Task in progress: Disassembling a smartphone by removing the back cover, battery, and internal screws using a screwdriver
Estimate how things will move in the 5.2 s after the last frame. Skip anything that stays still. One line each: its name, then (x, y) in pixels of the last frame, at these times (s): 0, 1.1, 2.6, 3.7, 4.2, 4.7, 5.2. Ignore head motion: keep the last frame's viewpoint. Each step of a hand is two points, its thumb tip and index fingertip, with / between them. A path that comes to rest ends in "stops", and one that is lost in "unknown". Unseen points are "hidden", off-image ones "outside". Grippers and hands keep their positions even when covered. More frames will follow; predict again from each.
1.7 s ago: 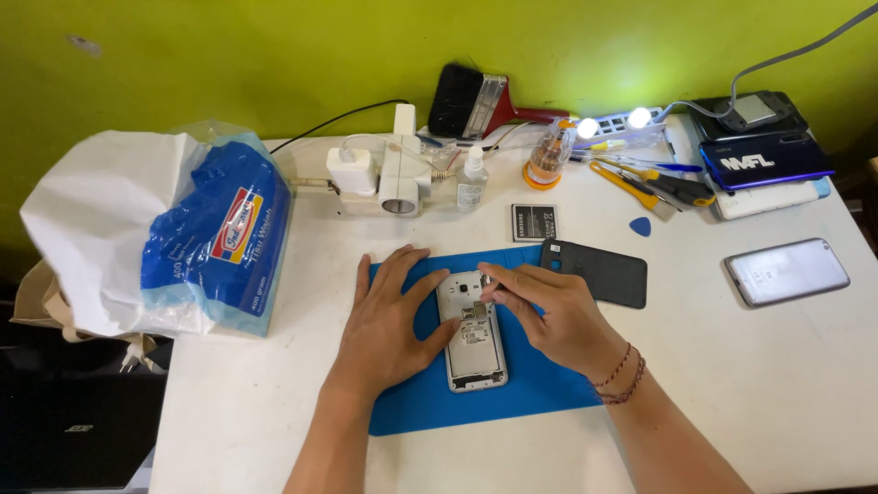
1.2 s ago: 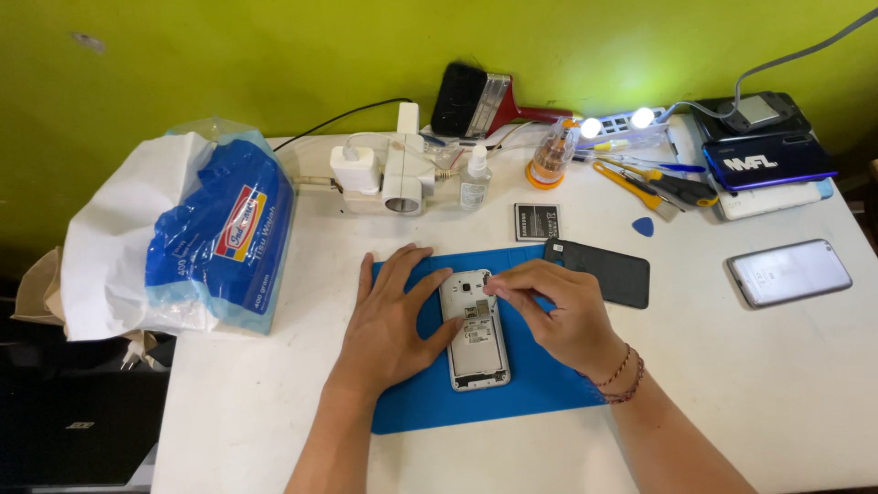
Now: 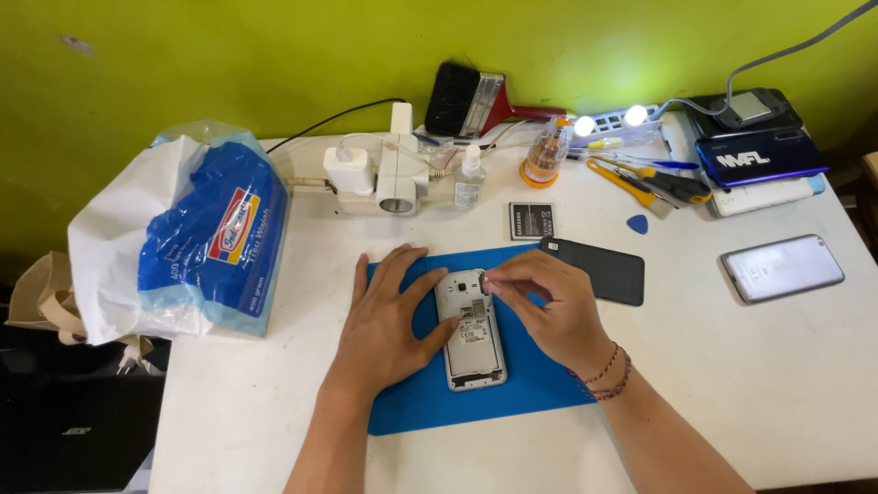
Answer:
small black precision screwdriver: (487, 280) (488, 283) (487, 283) (490, 280) (512, 269) stops
left hand: (454, 323)/(445, 274) (453, 324)/(444, 274) (453, 323)/(444, 274) (478, 320)/(474, 293) (479, 308)/(484, 298) (492, 307)/(490, 303) (492, 301)/(483, 302)
right hand: (496, 283)/(488, 272) (499, 283)/(485, 270) (497, 284)/(491, 281) (501, 282)/(487, 267) (519, 263)/(514, 252) (528, 256)/(525, 243) (527, 257)/(523, 243)

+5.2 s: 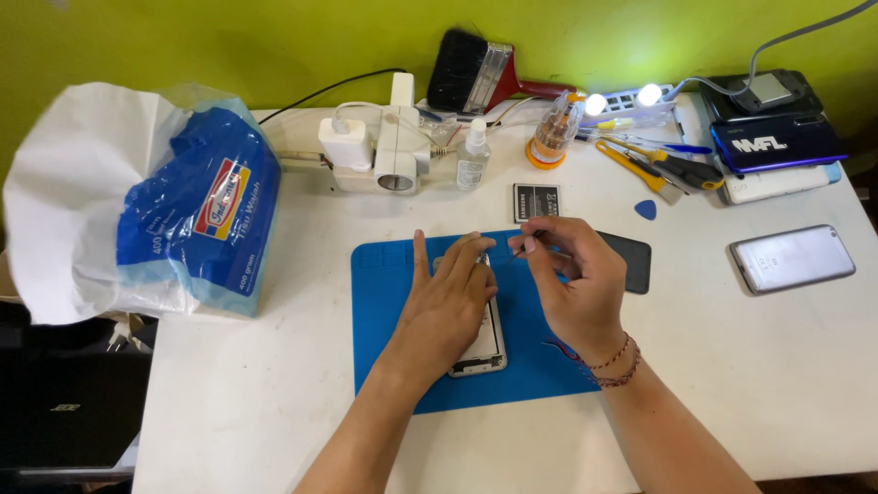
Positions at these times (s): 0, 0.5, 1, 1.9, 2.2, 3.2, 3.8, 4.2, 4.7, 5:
small black precision screwdriver: (520, 250) (521, 249) (521, 248) (521, 246) (521, 246) (511, 241) (502, 234) stops
left hand: (494, 284)/(485, 285) (496, 286)/(486, 290) (499, 283)/(488, 282) (409, 239)/(407, 244) (406, 235)/(407, 240) (430, 249)/(426, 247) (441, 258)/(439, 248) (469, 302)/(448, 254) (463, 317)/(439, 258) (462, 309)/(440, 260)
right hand: (533, 239)/(530, 224) (533, 238)/(532, 222) (531, 239)/(530, 221) (527, 238)/(532, 221) (530, 236)/(534, 220) (510, 244)/(522, 226) (505, 224)/(516, 213) (502, 218)/(515, 207) (498, 229)/(509, 220) (497, 229)/(511, 219)

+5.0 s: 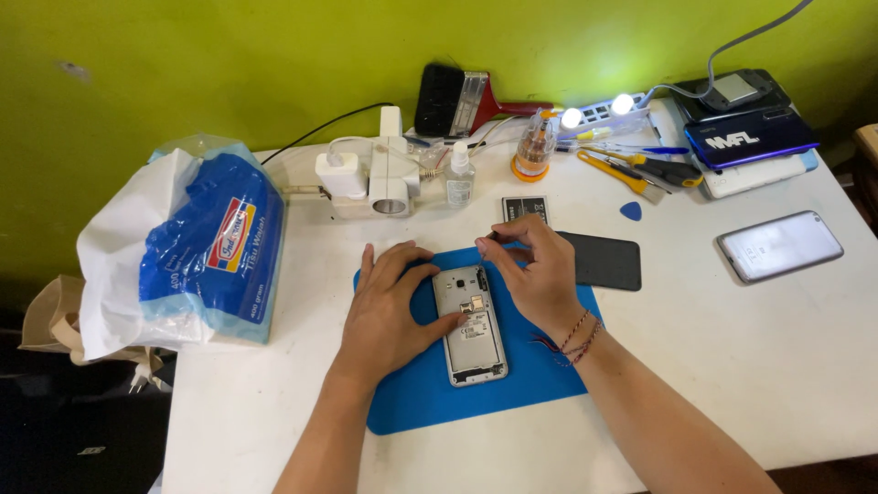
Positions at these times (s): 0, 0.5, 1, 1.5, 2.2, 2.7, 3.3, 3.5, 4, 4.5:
small black precision screwdriver: (488, 240) (486, 240) (478, 247) (474, 249) (476, 246) (472, 248) (474, 247) stops
right hand: (486, 239)/(498, 229) (486, 238)/(494, 231) (478, 241)/(479, 234) (474, 245)/(469, 240) (479, 235)/(469, 236) (471, 242)/(467, 234) (475, 241)/(472, 234) (486, 234)/(475, 225) stops

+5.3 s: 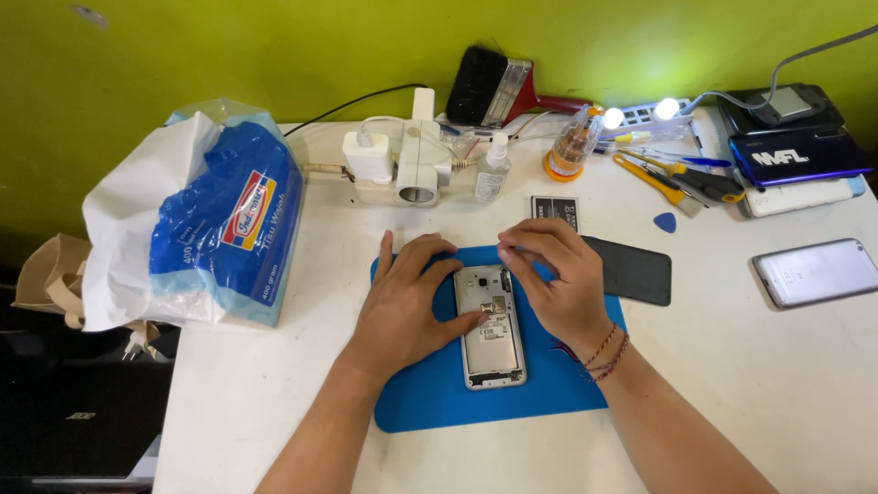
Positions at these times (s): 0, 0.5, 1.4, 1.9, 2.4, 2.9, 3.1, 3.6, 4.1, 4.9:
right hand: (507, 243)/(503, 231) (518, 239)/(511, 222) (520, 238)/(510, 229) (513, 244)/(506, 233) (527, 236)/(510, 222) (515, 242)/(509, 229) (512, 243)/(510, 233) (519, 238)/(503, 224) stops

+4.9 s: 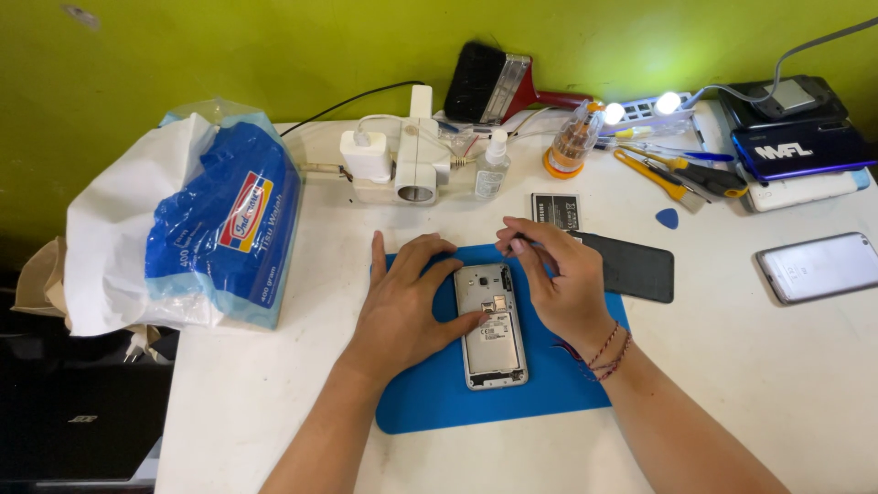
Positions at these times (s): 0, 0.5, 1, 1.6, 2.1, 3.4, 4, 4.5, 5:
small black precision screwdriver: (512, 243) (513, 243) (517, 242) (516, 241) (512, 244) (509, 245) (514, 242) (494, 236) (487, 241)
left hand: (479, 315)/(457, 268) (478, 316)/(456, 268) (479, 315)/(458, 267) (479, 316)/(457, 269) (478, 318)/(456, 270) (480, 315)/(458, 269) (479, 317)/(457, 269) (484, 318)/(459, 266) (496, 322)/(473, 261)
right hand: (520, 237)/(506, 220) (523, 238)/(510, 219) (527, 231)/(520, 213) (525, 235)/(516, 218) (522, 237)/(506, 224) (516, 239)/(503, 223) (521, 237)/(510, 222) (516, 239)/(520, 240) (513, 244)/(506, 252)

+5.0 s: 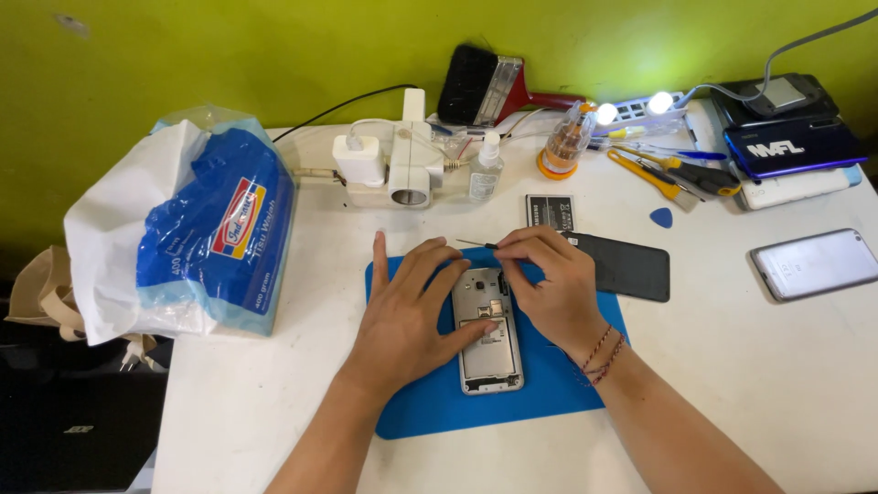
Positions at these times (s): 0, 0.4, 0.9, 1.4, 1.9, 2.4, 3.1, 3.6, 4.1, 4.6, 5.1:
small black precision screwdriver: (480, 244) (489, 204) stops
metal tweezers: hidden hidden hidden hidden hidden (701, 160) (523, 230) (514, 237) (513, 240) (513, 254) (513, 253)
small yellow-handled brush: (652, 181) (652, 181) (652, 181) (649, 175) (629, 191) stops
left hand: (490, 325)/(466, 264) (496, 328)/(469, 268) (595, 396)/(586, 285) (655, 267)/(653, 200) (613, 258)/(620, 199) (482, 239)/(482, 207) (479, 321)/(469, 263) stops
right hand: (506, 246)/(498, 255) (520, 247)/(494, 238) (574, 231)/(564, 194) (681, 195)/(667, 175) (680, 202)/(679, 194) (697, 197)/(703, 188) (516, 246)/(540, 188) (513, 250)/(525, 200) (513, 252)/(525, 206) (522, 250)/(520, 228) (515, 245)/(515, 228)

